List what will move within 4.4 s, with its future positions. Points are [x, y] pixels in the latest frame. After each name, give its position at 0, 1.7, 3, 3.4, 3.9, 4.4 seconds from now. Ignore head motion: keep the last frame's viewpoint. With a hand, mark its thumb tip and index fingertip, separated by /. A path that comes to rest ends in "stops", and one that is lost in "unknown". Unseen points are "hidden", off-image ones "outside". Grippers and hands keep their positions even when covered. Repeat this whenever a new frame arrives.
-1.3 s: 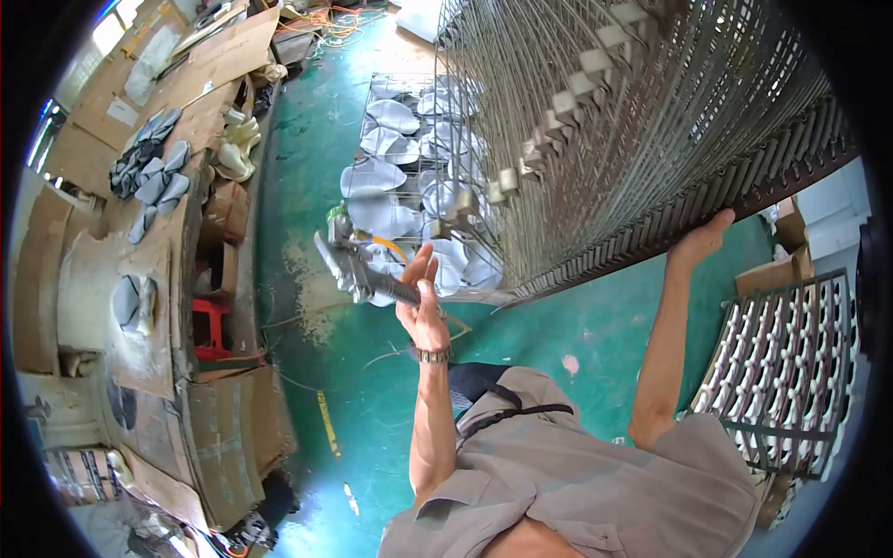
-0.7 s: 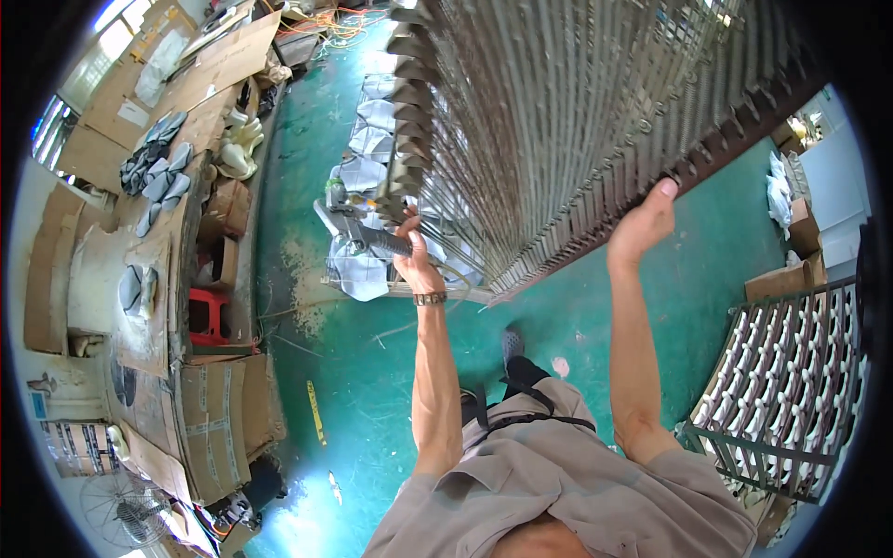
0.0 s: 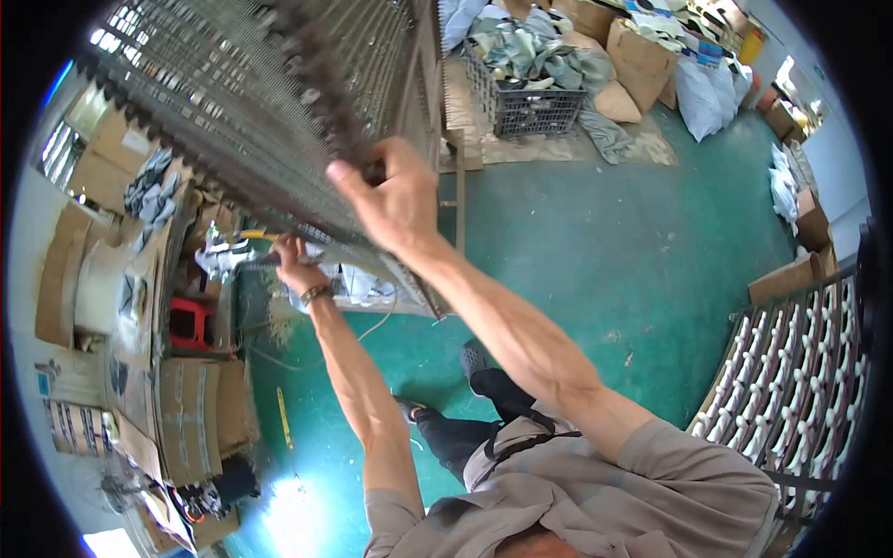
metal spray gun with orange hose: [232, 258] [412, 338] [415, 290] [416, 223] [374, 290] [355, 460]
wheeled wire drying rack: [321, 153] [293, 244] [286, 188] [284, 126] [327, 137] [374, 106]
left hand: [280, 240]/[284, 237] [392, 276]/[394, 264] [393, 250]/[394, 237] [389, 178]/[380, 179] [379, 242]/[374, 239] [346, 391]/[339, 388]
right hand: [330, 171]/[371, 164] [414, 14]/[405, 14] outside/[377, 0] [378, 4]/[370, 9] [428, 86]/[421, 100] [417, 106]/[401, 110]

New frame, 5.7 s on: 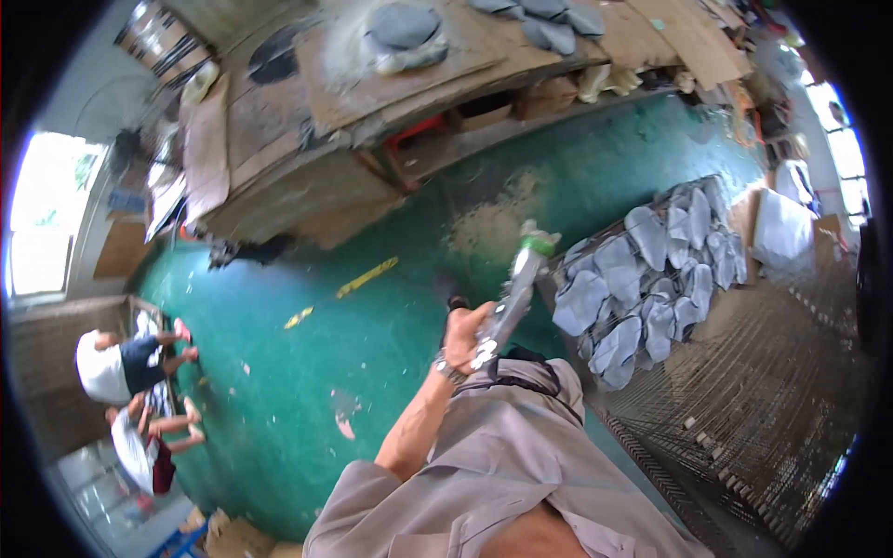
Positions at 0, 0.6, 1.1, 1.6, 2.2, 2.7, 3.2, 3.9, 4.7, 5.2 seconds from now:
metal spray gun with orange hose: [518, 290] [406, 180] [503, 132] [513, 138] [517, 136] [503, 141] [513, 137] [520, 137] [502, 148] [508, 145]
left hand: [483, 319]/[491, 317] [423, 202]/[429, 208] [522, 160]/[527, 164] [533, 157]/[534, 165] [538, 154]/[537, 163] [527, 157]/[526, 164] [540, 151]/[536, 159] [543, 147]/[539, 158] [526, 164]/[523, 173] [534, 166]/[529, 171]
right hand: [588, 449]/[589, 444] [575, 293]/[569, 296] [632, 228]/[633, 234] [639, 221]/[636, 225] [633, 194]/[634, 195] [626, 212]/[634, 217] [628, 214]/[635, 216] [647, 206]/[647, 200] [677, 207]/[674, 201] [657, 212]/[655, 206]

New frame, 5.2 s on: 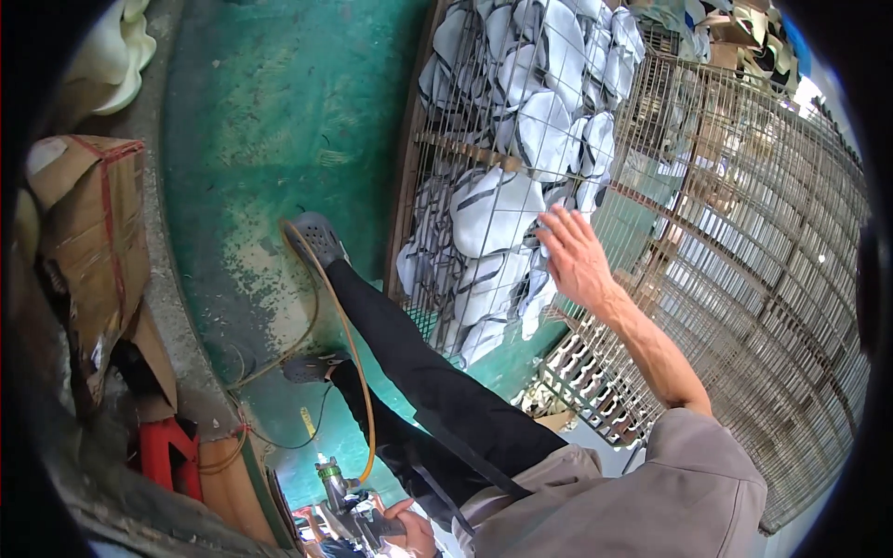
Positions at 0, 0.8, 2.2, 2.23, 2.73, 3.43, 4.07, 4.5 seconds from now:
metal spray gun with orange hose: [347, 508] [384, 543] outside outside outside outside outside outside
left hand: [406, 506]/[406, 503] [431, 545]/[437, 539] outside outside [400, 546]/[391, 542] [477, 469]/[472, 460] [553, 555]/[549, 556] [421, 350]/[422, 336]
right hand: [555, 257]/[542, 230] [473, 434]/[466, 426] outside outside outside outside outside outside

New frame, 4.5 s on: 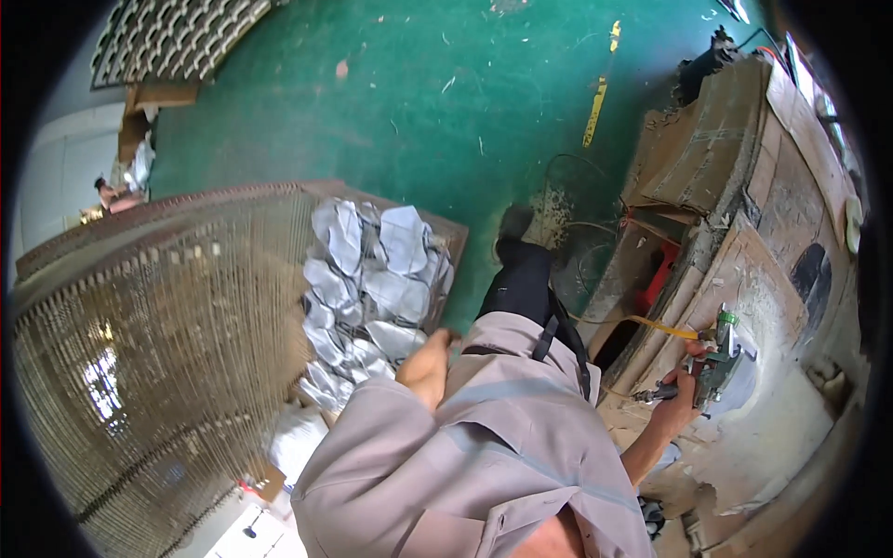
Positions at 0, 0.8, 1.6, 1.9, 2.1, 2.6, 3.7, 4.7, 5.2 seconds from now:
metal spray gun with orange hose: [714, 367] [588, 311] [466, 405] [465, 405] [460, 426] [422, 453] [463, 452] [519, 456] [511, 472]
wheeled wire drying rack: [258, 335] [258, 335] [258, 335] [258, 335] [258, 335] [258, 335] [258, 335] [307, 376] [299, 387]
left hand: [460, 330]/[456, 329] [319, 260]/[309, 242] [405, 387]/[396, 380] [344, 416]/[338, 411] [281, 474]/[274, 479] [247, 466]/[243, 464] [373, 412]/[364, 404] [397, 383]/[389, 376] [399, 398]/[383, 388]
right hand: [689, 368]/[682, 370] [565, 339]/[568, 340] [462, 422]/[465, 401] [469, 424]/[467, 408] [461, 438]/[461, 427] [425, 463]/[423, 454] [474, 464]/[474, 452] [517, 462]/[520, 455] [511, 477]/[512, 473]

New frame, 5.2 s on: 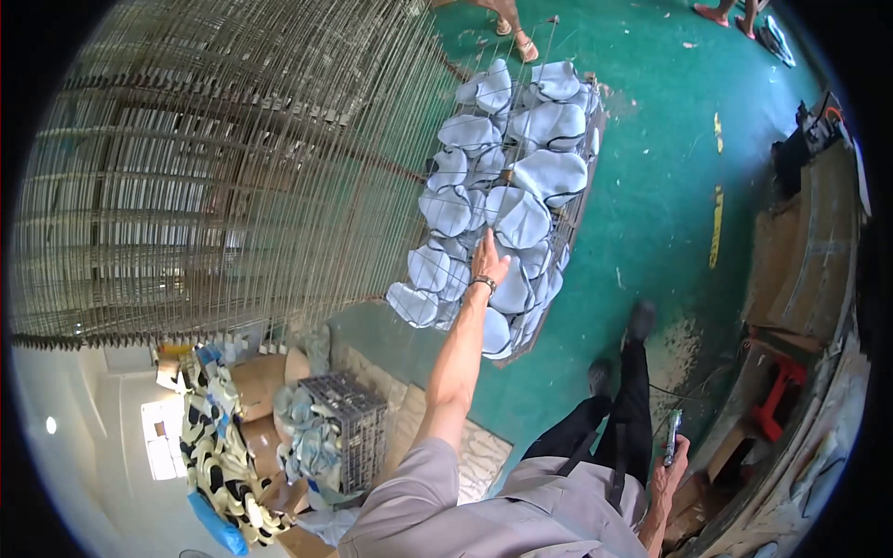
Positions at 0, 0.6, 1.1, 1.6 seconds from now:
metal spray gun with orange hose: [673, 438] [674, 468] [664, 533] outside
left hand: [507, 256]/[487, 227] [555, 398]/[556, 391] [586, 374]/[587, 371] [593, 430]/[595, 423]
right hand: [669, 451]/[674, 440] [665, 484]/[675, 470] [649, 537]/[677, 533] outside

